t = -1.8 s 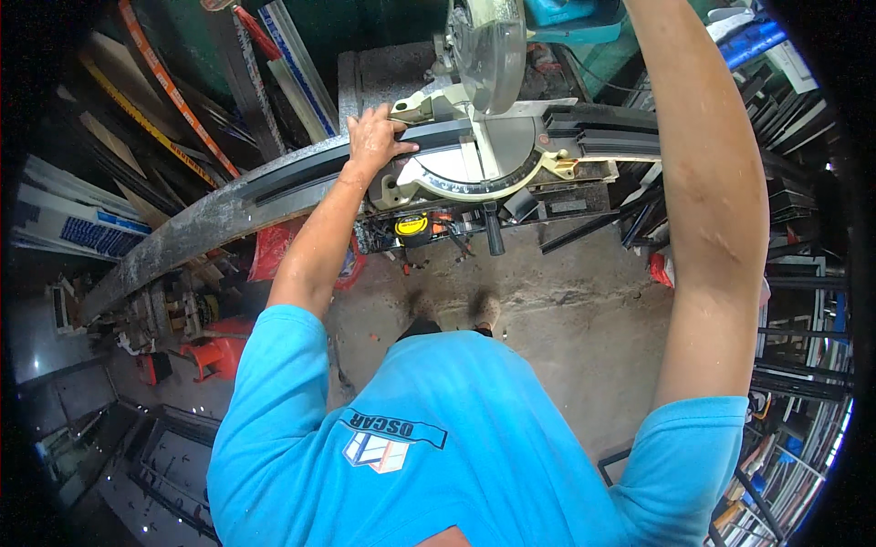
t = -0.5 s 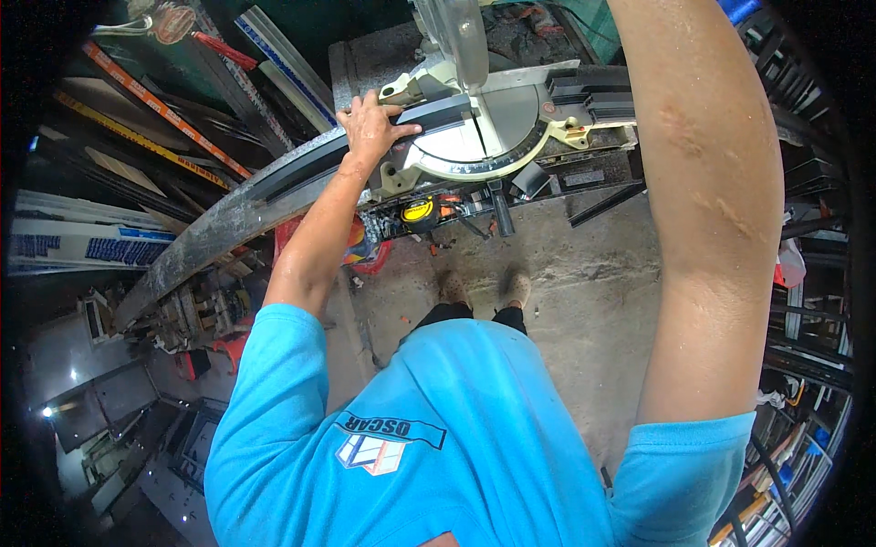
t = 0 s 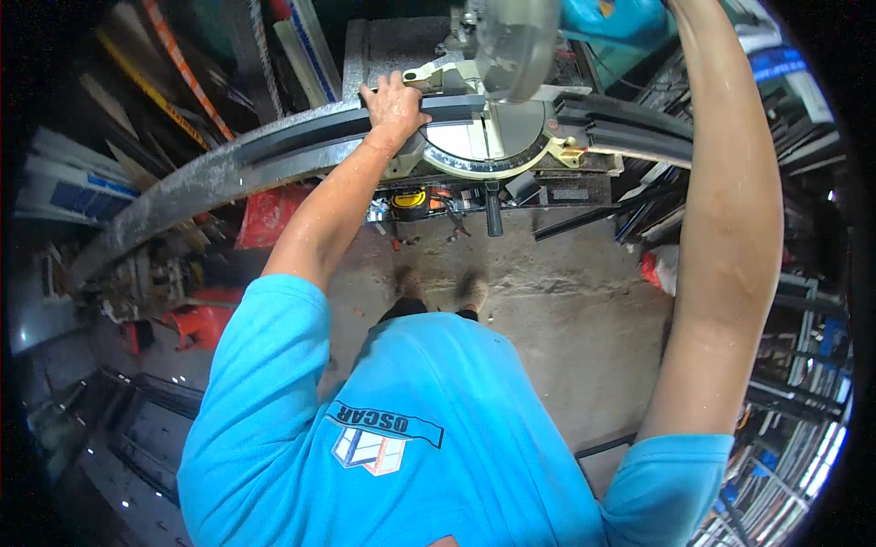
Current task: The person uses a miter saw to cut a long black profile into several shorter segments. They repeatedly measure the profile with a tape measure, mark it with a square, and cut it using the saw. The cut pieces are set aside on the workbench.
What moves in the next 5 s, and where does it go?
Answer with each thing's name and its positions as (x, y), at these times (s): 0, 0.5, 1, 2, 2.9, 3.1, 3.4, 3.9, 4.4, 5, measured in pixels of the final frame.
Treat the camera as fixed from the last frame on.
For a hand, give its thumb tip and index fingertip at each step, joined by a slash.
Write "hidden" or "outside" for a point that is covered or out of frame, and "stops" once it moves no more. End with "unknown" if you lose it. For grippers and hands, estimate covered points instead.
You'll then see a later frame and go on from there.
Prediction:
black profile segment: (356, 120) (361, 120) (360, 121) (360, 121) (360, 122) (359, 122) (359, 121) (359, 121) (351, 125) (317, 125)
miter saw head with teal handle: (534, 34) (532, 53) (531, 61) (528, 65) (527, 65) (526, 66) (527, 67) (526, 68) (528, 57) (524, 53)
left hand: (425, 121)/(414, 101) (431, 116)/(421, 100) (431, 116)/(422, 100) (429, 116)/(419, 98) (428, 116)/(422, 99) (429, 117)/(423, 100) (429, 117)/(422, 101) (428, 118)/(423, 101) (419, 124)/(409, 104) (364, 120)/(353, 108)
right hand: outside outside/(603, 43) (627, 26)/(600, 52) (629, 30)/(598, 63) (627, 33)/(598, 66) (626, 36)/(597, 66) (625, 38)/(597, 68) (624, 38)/(593, 67) (617, 6)/(591, 41) outside/(583, 35)

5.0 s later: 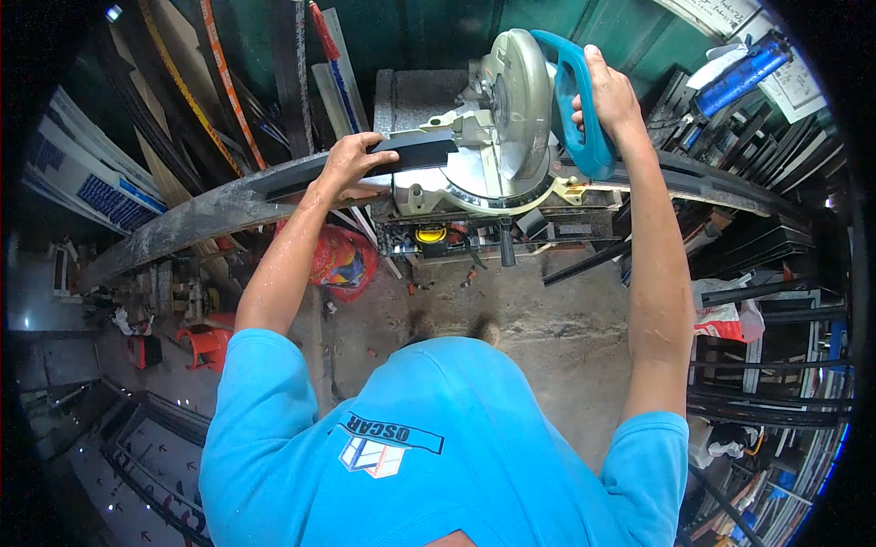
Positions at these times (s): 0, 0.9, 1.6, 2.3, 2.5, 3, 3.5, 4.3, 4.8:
black profile segment: (353, 159) (342, 171) (371, 175) (380, 164) (381, 162) stops
miter saw head with teal handle: (531, 100) (531, 77) (533, 74) (534, 74) (534, 75) (535, 81) (536, 88) (534, 86) (533, 102)
left hand: (395, 157)/(384, 146) (262, 154)/(264, 158) (311, 169)/(318, 172) (418, 170)/(413, 152) (421, 162)/(415, 151) (435, 162)/(433, 144) stops
right hand: (590, 46)/(578, 81) outside/(576, 35) outside/(574, 30) outside/(575, 29) outside/(573, 28) outside/(571, 29) outside/(566, 32) (589, 12)/(578, 48) (608, 56)/(591, 92)

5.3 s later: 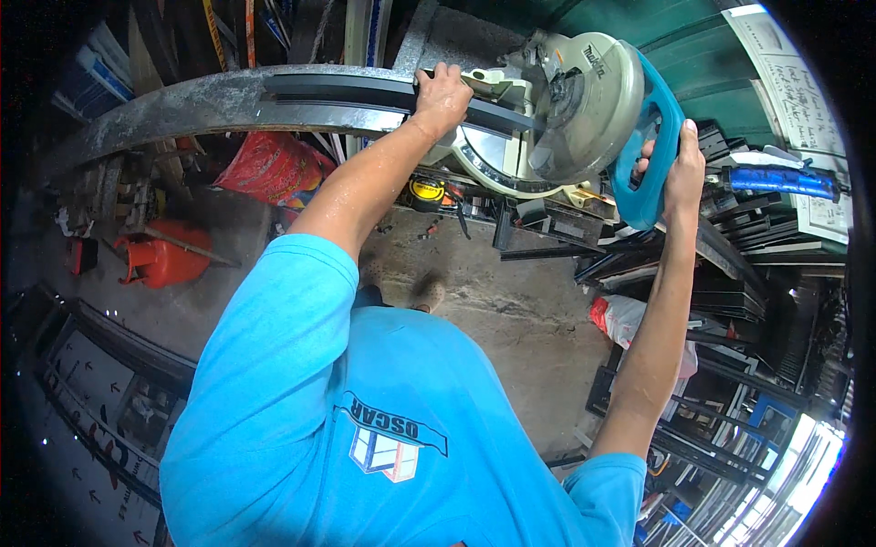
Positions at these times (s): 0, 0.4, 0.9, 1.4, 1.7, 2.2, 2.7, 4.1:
black profile segment: (401, 93) (402, 94) (400, 95) (400, 95) (399, 93) (400, 95) (371, 115) (438, 246)
miter saw head with teal handle: (598, 112) (597, 112) (594, 112) (591, 115) (590, 114) (589, 114) (597, 104) (622, 77)
left hand: (459, 112)/(463, 95) (459, 114)/(463, 95) (456, 113)/(462, 94) (458, 114)/(462, 97) (457, 113)/(462, 97) (457, 116)/(462, 98) (403, 131)/(413, 105) (451, 254)/(458, 225)
right hand: (690, 122)/(653, 141) (691, 123)/(653, 139) (689, 124)/(652, 140) (684, 129)/(647, 145) (682, 128)/(644, 141) (683, 119)/(648, 137) (681, 113)/(684, 107) (542, 262)/(535, 266)

